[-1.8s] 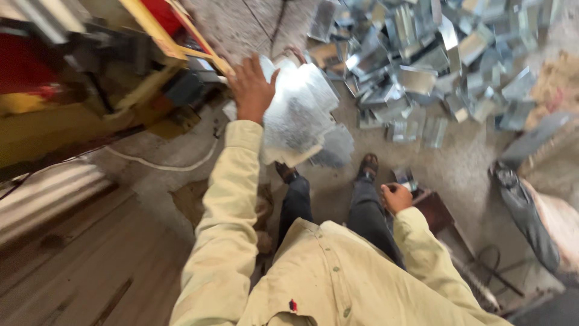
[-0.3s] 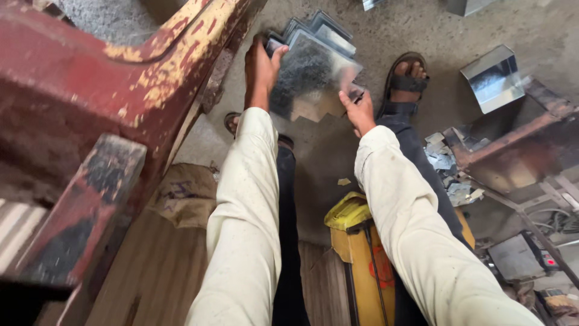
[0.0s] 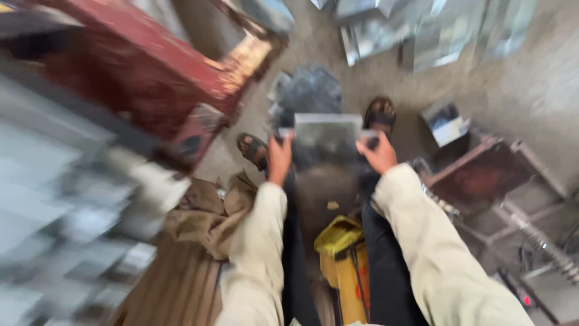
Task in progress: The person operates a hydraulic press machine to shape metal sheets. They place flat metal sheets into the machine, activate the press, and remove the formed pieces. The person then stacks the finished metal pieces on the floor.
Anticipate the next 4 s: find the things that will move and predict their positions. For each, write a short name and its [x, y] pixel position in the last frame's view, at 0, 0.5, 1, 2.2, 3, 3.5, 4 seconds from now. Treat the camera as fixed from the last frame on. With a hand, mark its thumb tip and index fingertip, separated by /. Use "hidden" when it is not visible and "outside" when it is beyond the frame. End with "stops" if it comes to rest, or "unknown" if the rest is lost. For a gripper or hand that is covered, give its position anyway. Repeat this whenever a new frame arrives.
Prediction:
stack of flat notched metal sheets: [326, 147] [341, 270] [20, 292] hidden hidden outside outside
stack of flat notched metal sheets: [306, 92] [306, 92] [306, 92] [306, 92] [309, 113] [365, 244] outside
left hand: [290, 134]/[282, 132] [265, 318]/[258, 318] outside [294, 150]/[280, 148] [289, 135]/[278, 139] [311, 240]/[286, 231] outside/[152, 325]
right hand: [358, 146]/[369, 138] [383, 287]/[389, 253] outside [368, 115]/[372, 102] [334, 99]/[339, 86] [411, 227]/[415, 208] outside/[379, 322]

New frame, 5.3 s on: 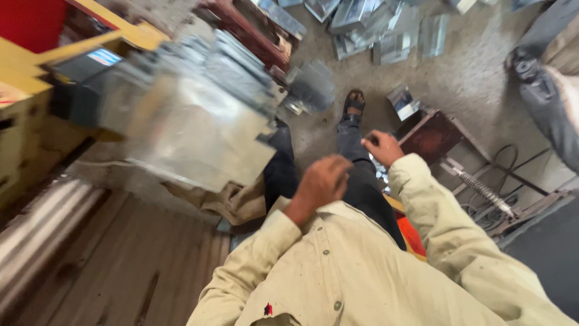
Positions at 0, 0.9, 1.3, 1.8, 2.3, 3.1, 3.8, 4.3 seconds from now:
stack of flat notched metal sheets: [310, 88] [310, 91] [318, 99] [376, 153] [261, 149] [198, 154] hidden hidden
left hand: [345, 177]/[347, 163] [297, 74]/[284, 68] [304, 86]/[292, 80] [340, 166]/[324, 169] [200, 187]/[199, 190] [361, 191]/[357, 175] [310, 106]/[301, 92] [309, 83]/[296, 68]
right hand: [364, 141]/[369, 139] [321, 103]/[327, 102] [334, 106]/[340, 103] [401, 141]/[406, 134] [293, 112]/[296, 87] [379, 84]/[383, 75] [363, 100]/[367, 96] [312, 102]/[315, 107]

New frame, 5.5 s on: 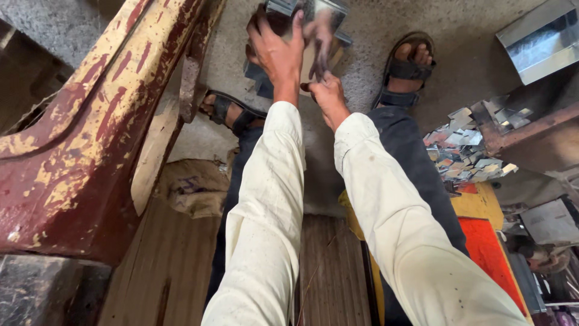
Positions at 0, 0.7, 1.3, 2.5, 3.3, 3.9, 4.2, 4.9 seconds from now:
stack of flat notched metal sheets: [309, 41] [310, 43] [324, 52] [350, 91] [352, 95] [338, 89] [337, 85] [353, 101]
left hand: [300, 15]/[259, 5] [291, 8]/[258, 5] [335, 86]/[319, 78] [284, 32]/[256, 10] [313, 102]/[301, 108] [307, 102]/[314, 117] [308, 96]/[310, 110] [318, 113]/[301, 115]
right hand: [306, 86]/[314, 83] [312, 87]/[322, 86] [352, 153]/[357, 143] [339, 125]/[349, 122] [373, 103]/[367, 92] [357, 34]/[373, 47] [357, 41]/[367, 58] [397, 77]/[399, 61]

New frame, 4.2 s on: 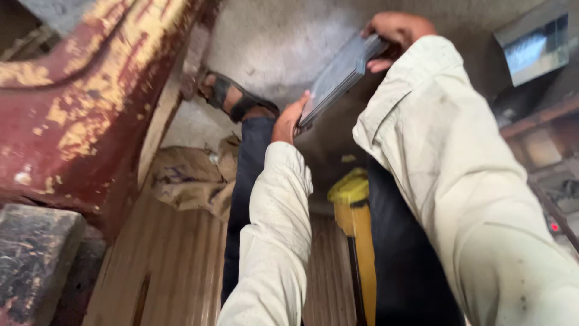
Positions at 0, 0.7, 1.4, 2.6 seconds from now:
stack of flat notched metal sheets: [339, 80] [355, 95] outside hidden
left hand: [307, 92]/[307, 106] [319, 106]/[300, 108] outside unknown
right hand: [364, 35]/[371, 54] [398, 75]/[399, 60] outside outside

